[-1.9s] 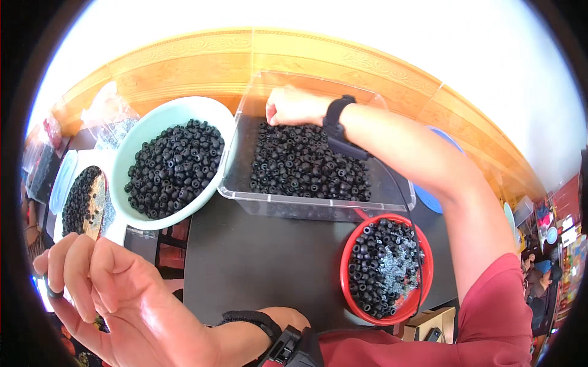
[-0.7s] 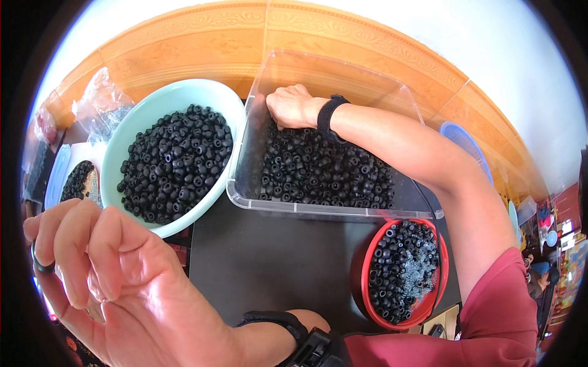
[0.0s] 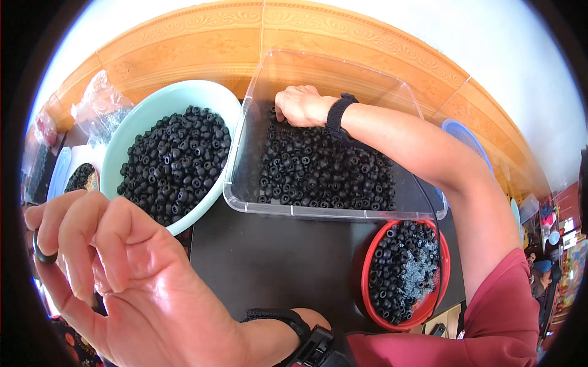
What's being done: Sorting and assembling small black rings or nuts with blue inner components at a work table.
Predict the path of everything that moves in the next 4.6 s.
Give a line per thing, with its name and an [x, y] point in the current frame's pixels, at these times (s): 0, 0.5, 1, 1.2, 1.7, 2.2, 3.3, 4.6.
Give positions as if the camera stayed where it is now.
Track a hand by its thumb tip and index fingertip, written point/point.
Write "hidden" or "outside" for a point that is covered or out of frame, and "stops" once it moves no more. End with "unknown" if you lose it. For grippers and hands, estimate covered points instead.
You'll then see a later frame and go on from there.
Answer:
black plastic bead: [44, 249] [42, 237] [190, 34] [532, 176] [476, 286] [454, 311] hidden [439, 301]
small bluish metal insert: hidden hidden [325, 71] [502, 131] [494, 248] [470, 310] hidden hidden
left hand: [48, 265]/[49, 246] [47, 257]/[54, 243] [60, 139]/outside [555, 180]/[529, 114] [459, 296]/[461, 284] [452, 314]/[457, 300] [410, 304]/[413, 295] [434, 295]/[435, 287]
right hand: [284, 114]/[283, 116] [284, 122]/[284, 121] [332, 78]/[336, 79] [510, 149]/[505, 139] [469, 306]/[478, 298] [468, 311]/[477, 308] [427, 323]/[437, 311] [451, 303]/[455, 298]

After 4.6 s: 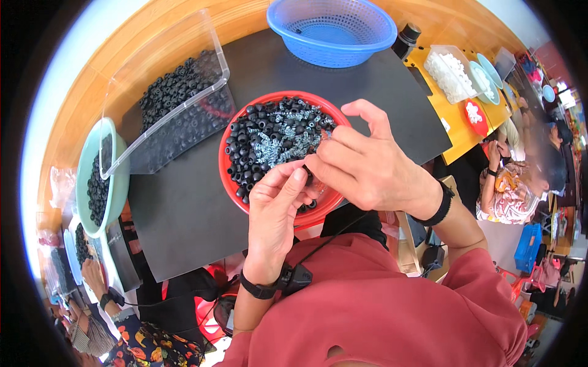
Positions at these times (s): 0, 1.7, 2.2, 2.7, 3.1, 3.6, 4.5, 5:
black plastic bead: [308, 176] [290, 178] [290, 180] [296, 180] [286, 175] [305, 200] [312, 200] [313, 198]
left hand: [297, 170]/[305, 161] [279, 174]/[288, 165] [273, 182]/[286, 172] [288, 180]/[296, 168] [295, 180]/[282, 166] [296, 196]/[309, 188] [301, 194]/[318, 186] [306, 200]/[317, 191]
right hand: [331, 174]/[327, 165] [294, 184]/[290, 159] [288, 189]/[290, 158] [293, 188]/[294, 164] [306, 171]/[297, 153] [304, 207]/[293, 180] [312, 209]/[303, 182] [314, 210]/[311, 187]

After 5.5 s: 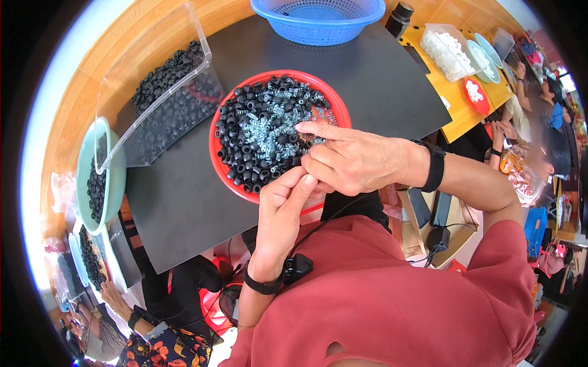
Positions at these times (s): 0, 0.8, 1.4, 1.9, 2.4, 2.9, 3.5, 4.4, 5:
black plastic bead: [260, 129] [171, 34] hidden hidden hidden hidden hidden hidden hidden
small bluish metal insert: hidden hidden hidden hidden hidden [289, 123] [284, 131] [293, 137] [299, 136]
left hand: [309, 173]/[324, 174] [232, 171]/[234, 160] [236, 171]/[239, 162] [237, 171]/[240, 163] [237, 172]/[239, 163] [277, 145]/[268, 126] [285, 150]/[275, 134] [284, 148]/[277, 135] [290, 153]/[285, 140]
right hand: [321, 175]/[317, 162] [185, 50]/[214, 32] [305, 100]/[301, 100] [306, 102]/[304, 102] [305, 105]/[309, 105] [300, 127]/[298, 123] [294, 130]/[300, 136] [303, 139]/[306, 141] [294, 137]/[307, 153]

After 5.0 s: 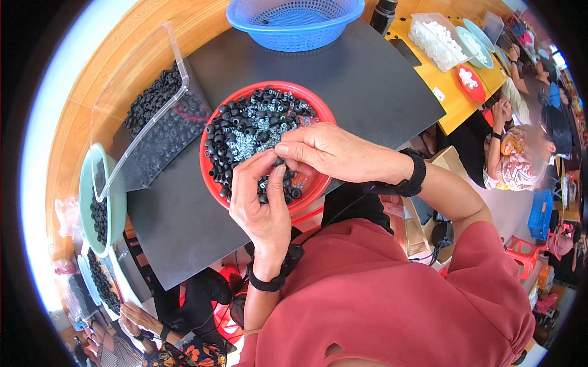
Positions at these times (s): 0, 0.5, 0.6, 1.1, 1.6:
small bluish metal insert: [286, 149] [291, 147] [288, 136] [288, 146] [289, 156]
black plastic bead: [278, 162] [293, 159] [283, 158] [281, 160] [286, 162]
left hand: [278, 167]/[272, 155] [287, 167]/[280, 155] [282, 166]/[275, 154] [278, 165]/[270, 149] [280, 163]/[281, 145]
right hand: [280, 152]/[295, 165] [293, 140]/[292, 153] [297, 129]/[293, 140] [285, 148]/[294, 152] [291, 156]/[312, 178]

